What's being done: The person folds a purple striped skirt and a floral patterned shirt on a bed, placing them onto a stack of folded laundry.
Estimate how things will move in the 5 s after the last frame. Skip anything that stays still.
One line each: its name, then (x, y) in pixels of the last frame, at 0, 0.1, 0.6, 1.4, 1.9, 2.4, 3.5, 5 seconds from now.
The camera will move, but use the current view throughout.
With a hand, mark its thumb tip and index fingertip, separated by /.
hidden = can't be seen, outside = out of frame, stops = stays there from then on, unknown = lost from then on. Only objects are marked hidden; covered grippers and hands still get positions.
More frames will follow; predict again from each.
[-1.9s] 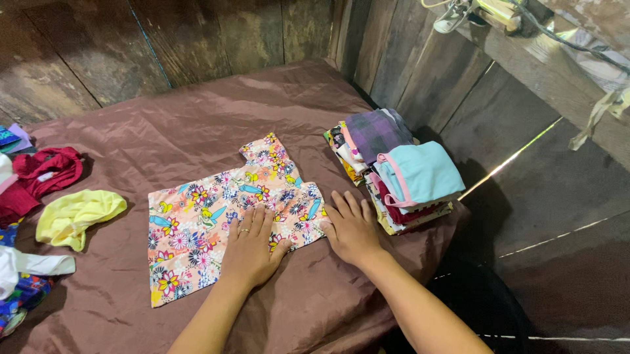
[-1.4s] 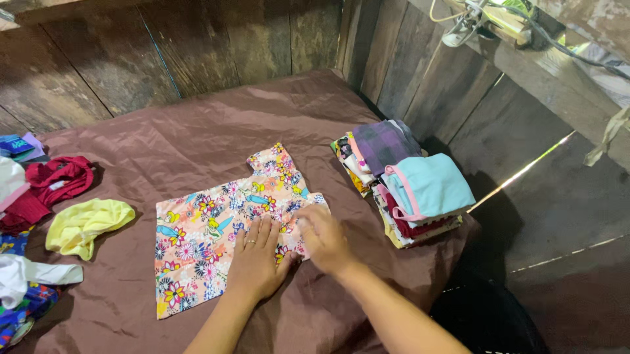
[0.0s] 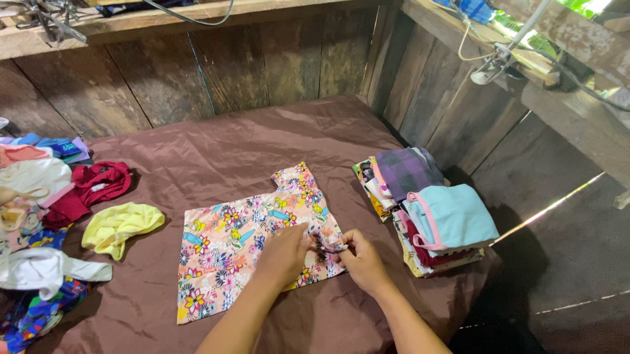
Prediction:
left hand: (308, 240)/(305, 225) (311, 242)/(319, 222) (315, 243)/(309, 235) (313, 237)/(314, 221) (320, 271)/(321, 253) (321, 271)/(314, 270) (329, 281)/(315, 239) (292, 257)/(288, 251)
right hand: (340, 247)/(339, 246) (340, 247)/(339, 246) (344, 243)/(342, 245) (344, 245)/(341, 240) (348, 245)/(349, 245) (342, 254)/(338, 237) (327, 262)/(329, 234) (348, 245)/(353, 233)

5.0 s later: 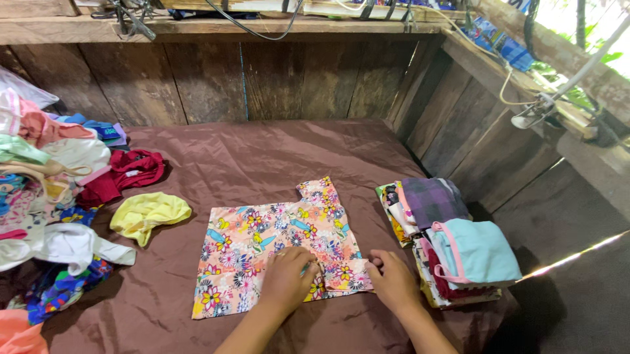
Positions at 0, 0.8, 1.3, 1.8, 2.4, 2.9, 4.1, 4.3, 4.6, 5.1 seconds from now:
left hand: (316, 269)/(313, 263) (323, 261)/(320, 262) (320, 261)/(320, 259) (317, 270)/(316, 254) (296, 290)/(281, 256) (253, 287)/(238, 252) stops
right hand: (369, 265)/(375, 254) (365, 251)/(365, 248) (369, 254)/(370, 252) (356, 262)/(354, 252) (334, 301)/(344, 267) (370, 259)/(371, 254) (366, 238)/(371, 238) (317, 276)/(323, 257) (304, 301)/(309, 266) (342, 277)/(339, 257)

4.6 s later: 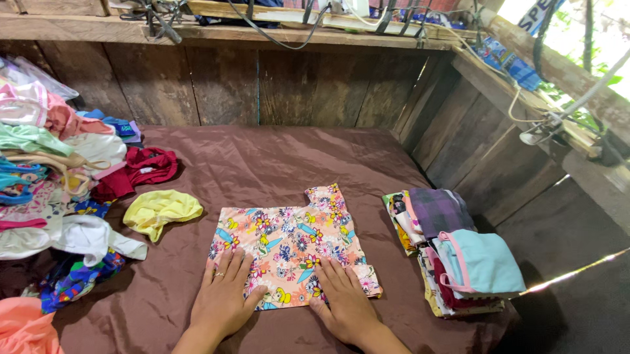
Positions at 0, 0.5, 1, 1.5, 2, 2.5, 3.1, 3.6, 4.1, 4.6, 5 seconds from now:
pink floral patterned shirt: (289, 256) (289, 256) (289, 256) (289, 256) (289, 256) (289, 256) (289, 256) (290, 255) (293, 253) (297, 265) (295, 270)
left hand: (263, 287)/(247, 252) (262, 288)/(247, 252) (264, 286)/(248, 251) (235, 276)/(226, 246) (262, 272)/(259, 249) (243, 228)/(232, 206) (279, 232)/(267, 204) (235, 212)/(231, 201) (229, 220)/(228, 217) (226, 259)/(228, 256) (224, 262)/(226, 259)
right hand: (312, 301)/(318, 267) (349, 279)/(346, 260) (360, 282)/(367, 259) (318, 297)/(325, 263) (325, 277)/(330, 248) (316, 223)/(326, 202) (295, 232)/(300, 208) (330, 202)/(343, 188) (357, 209)/(354, 209) (375, 258)/(373, 258) (372, 267)/(369, 266)

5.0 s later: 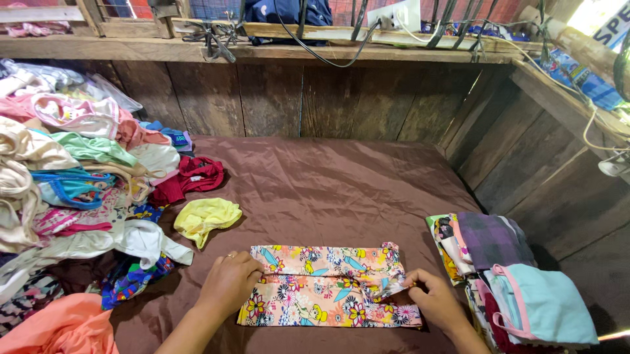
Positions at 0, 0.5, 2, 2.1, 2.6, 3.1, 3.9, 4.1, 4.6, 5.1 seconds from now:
left hand: (258, 273)/(260, 270) (255, 280)/(255, 274) (311, 313)/(313, 279) (312, 309)/(312, 279) (307, 283)/(289, 247) (287, 284)/(260, 250) (287, 284)/(262, 249) (289, 284)/(264, 249) (387, 313)/(375, 300) (374, 315)/(367, 309)
right hand: (410, 290)/(407, 288) (418, 299)/(415, 296) (336, 302)/(338, 268) (333, 296)/(336, 268) (321, 270)/(337, 243) (377, 268)/(395, 246) (400, 257)/(398, 253) (404, 262)/(404, 251) (412, 310)/(417, 307) (420, 310)/(417, 306)

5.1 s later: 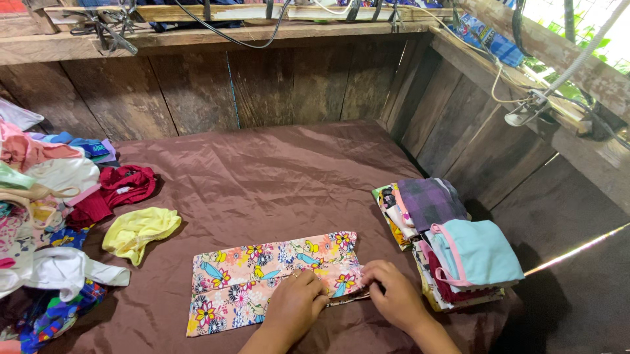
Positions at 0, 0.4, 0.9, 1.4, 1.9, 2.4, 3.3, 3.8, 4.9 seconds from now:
pink floral patterned shirt: (276, 282) (272, 282) (279, 280) (280, 280) (308, 280) (326, 270) stops
left hand: (327, 299)/(321, 295) (318, 299)/(316, 288) (218, 280)/(204, 257) (220, 284)/(192, 277) (299, 249)/(295, 250) (326, 275)/(325, 268) (328, 271)/(320, 242) (307, 281)/(282, 248) (340, 267)/(331, 257)
right hand: (370, 284)/(367, 281) (362, 292)/(356, 276) (307, 299)/(314, 263) (306, 298)/(319, 262) (338, 249)/(324, 245) (342, 254)/(340, 243) (337, 249)/(340, 230) (340, 262)/(349, 237) (350, 257)/(359, 254)

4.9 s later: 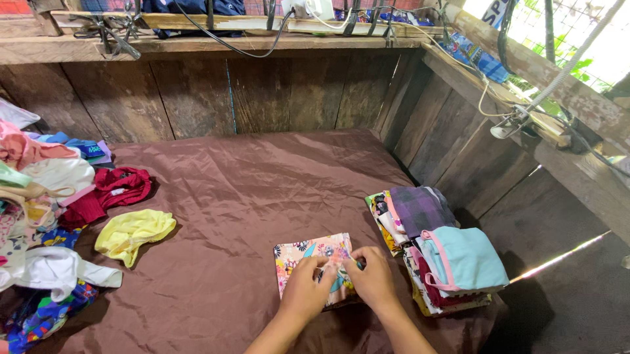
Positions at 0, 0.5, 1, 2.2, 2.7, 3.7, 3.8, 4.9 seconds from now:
pink floral patterned shirt: (317, 271) (301, 273) (273, 276) (271, 265) (270, 274) (272, 273) (272, 273) (277, 265)
left hand: (335, 270)/(327, 261) (275, 249)/(283, 249) (210, 265)/(205, 256) (214, 264)/(200, 245) (202, 308)/(190, 294) (233, 280)/(216, 254) (234, 279)/(216, 254) (209, 280)/(203, 280)
right hand: (345, 261)/(354, 258) (299, 274)/(294, 258) (331, 281)/(333, 266) (328, 277)/(332, 254) (336, 307)/(336, 275) (319, 251)/(325, 229) (327, 245)/(334, 223) (342, 253)/(342, 255)

